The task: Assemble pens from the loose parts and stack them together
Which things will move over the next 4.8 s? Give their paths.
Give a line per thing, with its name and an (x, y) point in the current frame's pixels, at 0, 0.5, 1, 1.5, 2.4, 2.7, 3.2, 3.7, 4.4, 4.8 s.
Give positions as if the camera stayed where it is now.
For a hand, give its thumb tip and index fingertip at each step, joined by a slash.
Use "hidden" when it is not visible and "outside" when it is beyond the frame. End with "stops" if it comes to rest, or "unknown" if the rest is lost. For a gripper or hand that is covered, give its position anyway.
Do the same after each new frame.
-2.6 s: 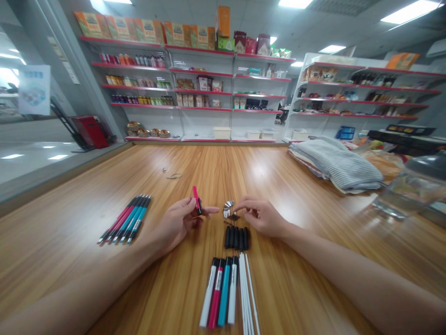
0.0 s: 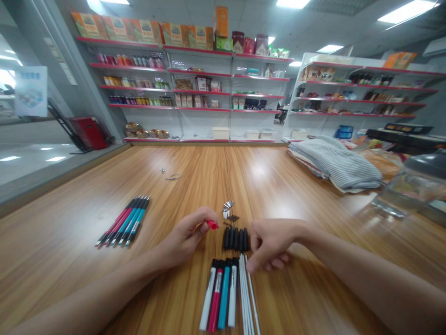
red pen barrel: (212, 224) (209, 224) (208, 211) (219, 220) hidden hidden hidden hidden hidden hidden
white ink refill: (253, 295) (289, 296) (249, 203) (228, 218) hidden hidden (213, 217) stops
left hand: (209, 224)/(215, 230) (209, 224)/(214, 231) (206, 214)/(210, 220) (216, 224)/(225, 219) (217, 233)/(219, 237) (217, 233)/(215, 238) (208, 220)/(202, 228) stops
right hand: (252, 272)/(268, 268) (283, 292)/(294, 276) (264, 207)/(257, 206) (237, 219)/(232, 221) (232, 229)/(238, 232) (231, 228)/(237, 230) (244, 206)/(241, 208) (240, 210)/(230, 205) (240, 212)/(232, 210) (240, 213)/(236, 216)

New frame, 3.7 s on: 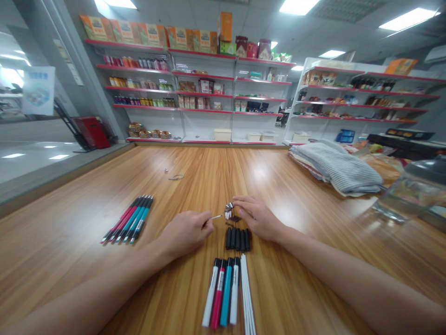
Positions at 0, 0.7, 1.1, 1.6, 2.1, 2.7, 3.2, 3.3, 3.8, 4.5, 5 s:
black pen grip: (248, 239) (248, 239) (248, 239) (248, 239) (248, 239) (248, 239) (248, 239) (248, 239) (248, 239) (248, 239) (259, 243)
small pen spring: hidden hidden hidden (235, 211) (230, 219) (225, 217) (222, 216) (221, 215) (220, 217) stops
silver cone pen tip: hidden hidden hidden hidden hidden hidden hidden (235, 204) (249, 205) (242, 213) (242, 213)
left hand: (210, 220)/(205, 228) (209, 220)/(205, 228) (210, 221)/(206, 227) (212, 224)/(208, 231) (214, 225)/(210, 233) (220, 229)/(218, 232) (218, 221)/(215, 226) (218, 219)/(214, 225) (216, 220)/(212, 227) stops
right hand: (242, 211)/(232, 206) (242, 213)/(234, 211) (242, 214)/(238, 217) (242, 210)/(240, 214) (241, 215)/(236, 219) (235, 226)/(226, 224) (244, 205)/(236, 201) (243, 207)/(235, 203) (248, 205)/(246, 202) (244, 212)/(242, 213) (250, 238)/(254, 236)

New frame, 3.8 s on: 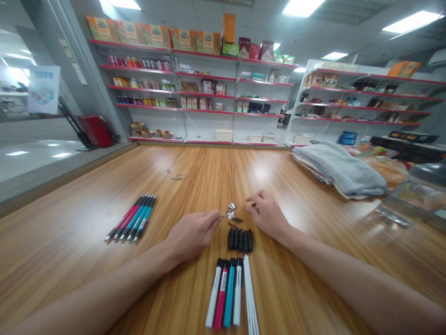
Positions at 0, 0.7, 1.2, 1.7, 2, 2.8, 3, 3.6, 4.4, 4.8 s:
black pen grip: (250, 240) (250, 240) (263, 244) (253, 218) (245, 214) (236, 218) (239, 216) (234, 218) (229, 227) (229, 224)
silver cone pen tip: (252, 206) (245, 213) (245, 214) (245, 214) hidden hidden hidden hidden hidden hidden
left hand: (219, 221)/(215, 227) (220, 222)/(215, 228) (219, 223)/(215, 229) (220, 224)/(215, 229) (221, 226)/(216, 230) (221, 226)/(218, 230) (221, 226)/(218, 230) (222, 225)/(219, 229) (228, 232)/(230, 223) (227, 230)/(227, 230)
right hand: (251, 206)/(248, 203) (247, 213)/(245, 214) (253, 238)/(257, 237) (251, 218)/(249, 211) (247, 217)/(237, 202) (245, 222)/(234, 216) (247, 220)/(238, 214) (245, 222)/(238, 218) (238, 232)/(234, 226) (239, 229)/(234, 227)

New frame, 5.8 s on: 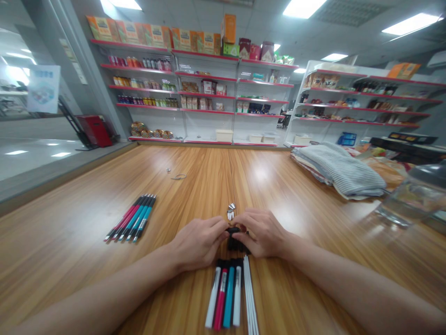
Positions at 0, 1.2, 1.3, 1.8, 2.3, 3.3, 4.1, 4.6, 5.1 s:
black pen grip: (231, 229) (222, 220) (222, 220) (223, 220) (228, 227) (228, 222) stops
silver cone pen tip: hidden (246, 213) (246, 213) (242, 209) (236, 228) (236, 220) stops
left hand: (225, 234)/(226, 235) (224, 225)/(218, 226) (223, 225)/(217, 230) (222, 226)/(217, 230) (224, 233)/(228, 228) (222, 230)/(226, 225) (221, 227)/(222, 227) (221, 228)/(220, 231) (222, 227)/(221, 231)
right hand: (236, 237)/(237, 230) (249, 212)/(249, 214) (249, 212)/(249, 213) (248, 211)/(242, 212) (241, 233)/(238, 231) (239, 222)/(234, 221) (240, 222)/(238, 223) stops

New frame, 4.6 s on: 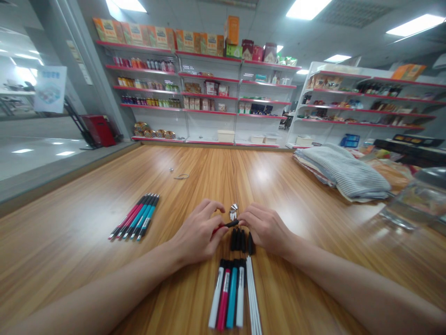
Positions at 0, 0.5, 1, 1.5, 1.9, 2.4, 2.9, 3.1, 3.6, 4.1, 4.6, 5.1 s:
red pen barrel: (218, 229) (220, 228) (219, 227) (219, 227) (216, 224) (213, 221) (210, 217) (194, 220) (143, 195) (117, 219) stops
black pen grip: (232, 223) (233, 224) (232, 224) (232, 224) (233, 225) (234, 227) (222, 212) (203, 193) (153, 175) (137, 198) stops
silver cone pen tip: (240, 221) (240, 223) (240, 223) (240, 223) (237, 218) (234, 213) (230, 209) (206, 186) (157, 170) (141, 193) stops
left hand: (225, 228)/(223, 231) (226, 227)/(224, 231) (227, 227)/(222, 230) (226, 226)/(225, 227) (228, 227)/(226, 230) (228, 230)/(232, 228) (224, 217)/(224, 218) (208, 195)/(209, 193) (159, 181)/(159, 179) (141, 202)/(142, 201) stops
right hand: (243, 222)/(242, 225) (243, 223)/(243, 225) (243, 222)/(243, 226) (243, 222)/(245, 226) (243, 224)/(245, 229) (243, 226)/(248, 232) stops

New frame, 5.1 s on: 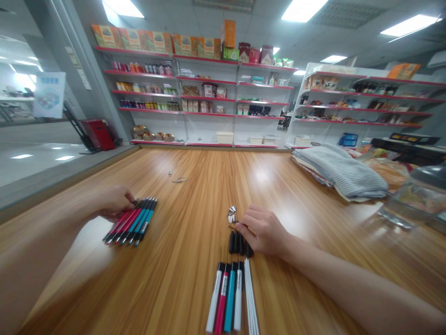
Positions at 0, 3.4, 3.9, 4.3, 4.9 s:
red pen barrel: (116, 226) (115, 229) (115, 229) (115, 229) (109, 235)

